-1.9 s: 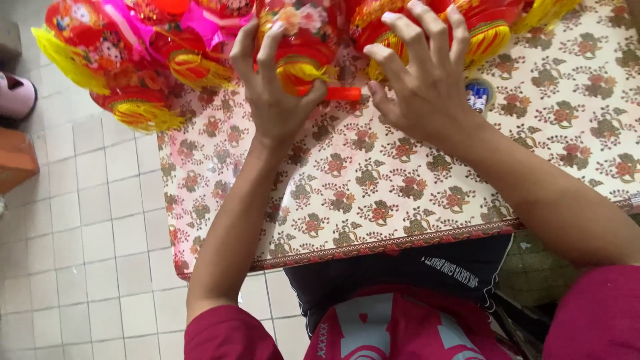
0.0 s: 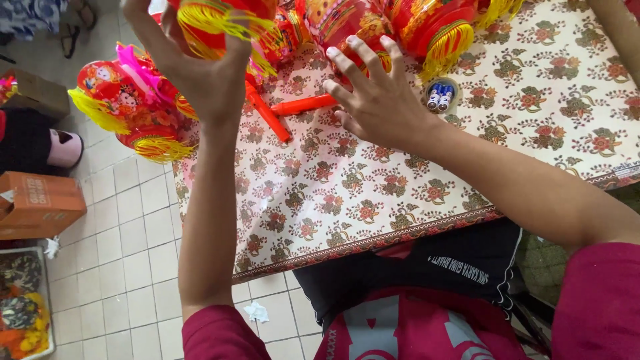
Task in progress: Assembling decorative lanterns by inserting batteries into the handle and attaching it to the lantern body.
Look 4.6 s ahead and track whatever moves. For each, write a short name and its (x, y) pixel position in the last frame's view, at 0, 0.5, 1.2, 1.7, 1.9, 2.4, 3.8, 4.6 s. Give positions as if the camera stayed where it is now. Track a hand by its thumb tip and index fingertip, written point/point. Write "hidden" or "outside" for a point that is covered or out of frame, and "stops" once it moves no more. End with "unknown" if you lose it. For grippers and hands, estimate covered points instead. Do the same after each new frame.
red cylindrical lantern with yellow tassel: (220, 18) (236, 35) (260, 60) (309, 116) (300, 169) (311, 183) (263, 179) (263, 179)
orange tube handle: hidden hidden (412, 56) (402, 11) (412, 87) (392, 143) (371, 136) (363, 130)
orange handle cap with wire: hidden hidden hidden hidden (381, 83) (351, 139) (328, 146) (316, 140)
right hand: (338, 118)/(330, 84) (340, 119)/(330, 84) (380, 40)/(375, 39) (410, 14)/outside (412, 84)/(392, 82) (370, 135)/(356, 148) (370, 137)/(367, 133) (371, 139)/(368, 118)

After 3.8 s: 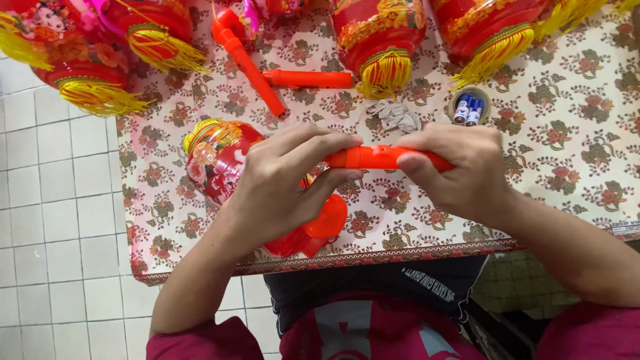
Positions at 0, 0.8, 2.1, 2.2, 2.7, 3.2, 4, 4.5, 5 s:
orange tube handle: (405, 158) (395, 148) (394, 155) (372, 182) (346, 177) (340, 163) (354, 181) stops
orange handle cap with wire: (345, 158) (334, 152) (333, 165) hidden hidden hidden hidden hidden hidden
blue and white AA battery: (475, 111) (475, 111) (475, 111) (475, 111) (475, 111) (467, 111) (417, 204) hidden hidden
left hand: (360, 172)/(353, 142) (351, 162)/(345, 139) (327, 166)/(363, 134) (386, 231)/(393, 149) (351, 200)/(356, 165) (366, 187)/(331, 177) (357, 164)/(340, 170) (364, 167)/(341, 172) (354, 167)/(340, 177)
right hand: (404, 161)/(390, 146) (398, 158)/(400, 131) (387, 164)/(383, 144) (383, 179)/(380, 167) (439, 98)/(444, 94) (441, 131)/(463, 107) (416, 207)/(444, 227) (444, 142)/(455, 144) (450, 114)/(461, 105)

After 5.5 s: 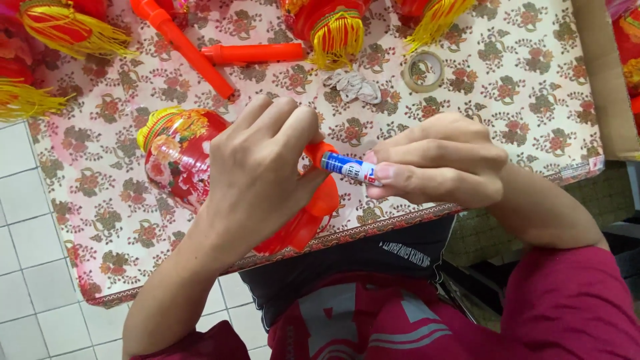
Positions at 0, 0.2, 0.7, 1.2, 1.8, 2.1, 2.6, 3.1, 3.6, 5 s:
orange tube handle: (315, 152) (325, 159) (335, 154) (372, 102) (397, 101) (386, 114) (401, 105) (399, 110) (399, 124) (398, 118)
orange handle cap with wire: hidden hidden hidden (302, 120) (315, 121) (332, 126) (329, 118) (335, 121) (326, 130) (326, 126)
blue and white AA battery: (352, 169) (347, 165) (340, 155) (345, 107) hidden hidden hidden hidden hidden hidden
left hand: (304, 140)/(300, 148) (322, 136)/(304, 151) (369, 193)/(328, 147) (328, 131)/(283, 64) (334, 134)/(325, 106) (338, 131)/(339, 112) (337, 126)/(333, 103) (339, 127)/(343, 108) (338, 137)/(335, 114) (344, 138)/(339, 110)
right hand: (371, 186)/(378, 173) (361, 167)/(367, 164) (362, 192)/(371, 121) (371, 115)/(380, 92) (376, 121)/(361, 114) (391, 122)/(372, 103) (374, 127)/(383, 97) (383, 101)/(372, 87) (370, 128)/(382, 140) (376, 127)/(371, 122)

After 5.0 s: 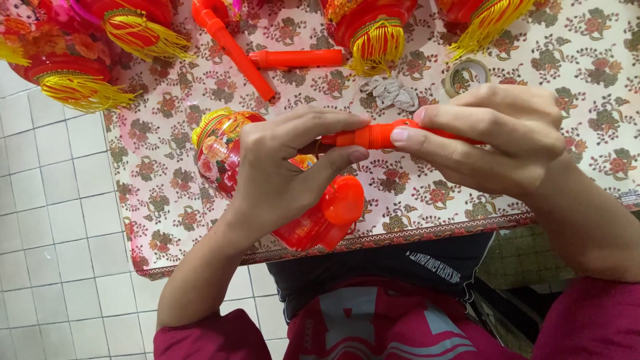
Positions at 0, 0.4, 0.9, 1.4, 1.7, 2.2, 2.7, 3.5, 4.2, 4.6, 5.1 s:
orange tube handle: (425, 134) (423, 143) (426, 141) (432, 139) (430, 139) (434, 134) (438, 122) (439, 125) (435, 128) (427, 123) (424, 122)
left hand: (369, 150)/(366, 123) (372, 157)/(369, 134) (369, 152)/(368, 133) (371, 155)/(368, 133) (369, 152)/(369, 130) (369, 153)/(365, 130) (365, 149)/(357, 123) (372, 155)/(349, 141) (368, 155)/(336, 149) (366, 147)/(332, 147) (364, 146)/(328, 145)
right hand: (402, 141)/(397, 136) (402, 155)/(398, 123) (406, 155)/(402, 122) (391, 161)/(409, 124) (401, 159)/(405, 120) (424, 128)/(422, 115) (410, 143)/(427, 108) (433, 131)/(443, 97) (430, 131)/(439, 98) (398, 142)/(417, 108) (405, 164)/(411, 99)

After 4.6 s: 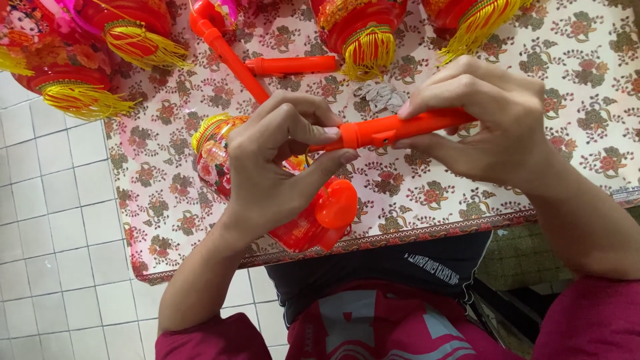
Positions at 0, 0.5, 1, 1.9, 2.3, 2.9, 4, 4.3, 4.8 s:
red cylindrical lantern with yellow tassel: (234, 165) (234, 165) (234, 165) (249, 180) (261, 149) (275, 86) (276, 94) (248, 135) (230, 131)
orange tube handle: (415, 124) (413, 123) (415, 134) (403, 111) (423, 57) (454, 49) (448, 68) (445, 48) (439, 78)
orange handle cap with wire: (340, 137) (340, 135) (343, 137) (349, 109) (387, 26) (450, 4) (434, 7) (405, 33) (387, 82)
left hand: (357, 149)/(324, 149) (356, 148)/(321, 147) (357, 149)/(325, 147) (293, 210)/(302, 76) (272, 195)/(269, 93) (198, 88)/(222, 28) (235, 100)/(235, 22) (262, 179)/(248, 70) (291, 184)/(265, 63)
right hand: (389, 143)/(406, 110) (396, 164)/(400, 101) (412, 143)/(411, 95) (385, 126)/(380, 97) (423, 76)/(400, 51) (446, 62)/(446, 50) (448, 41)/(424, 41) (457, 36)/(421, 39) (441, 79)/(416, 56)

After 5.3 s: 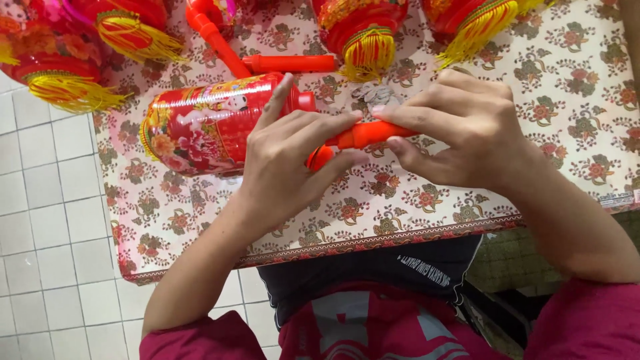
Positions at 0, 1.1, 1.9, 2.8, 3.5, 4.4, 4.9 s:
orange tube handle: (395, 128) (410, 126) (405, 128) (407, 127) (406, 127) (394, 127) (390, 142)
blue and white AA battery: hidden hidden hidden hidden hidden (401, 106) (409, 139)
left hand: (370, 155)/(358, 116) (353, 137)/(353, 114) (360, 142)/(352, 117) (353, 137)/(348, 115) (358, 138)/(348, 115) (367, 149)/(364, 108) (395, 155)/(367, 135)
right hand: (383, 136)/(377, 114) (399, 123)/(395, 118) (400, 128)/(394, 114) (378, 149)/(394, 106) (402, 137)/(381, 84) (394, 135)/(408, 90) (401, 154)/(412, 124)

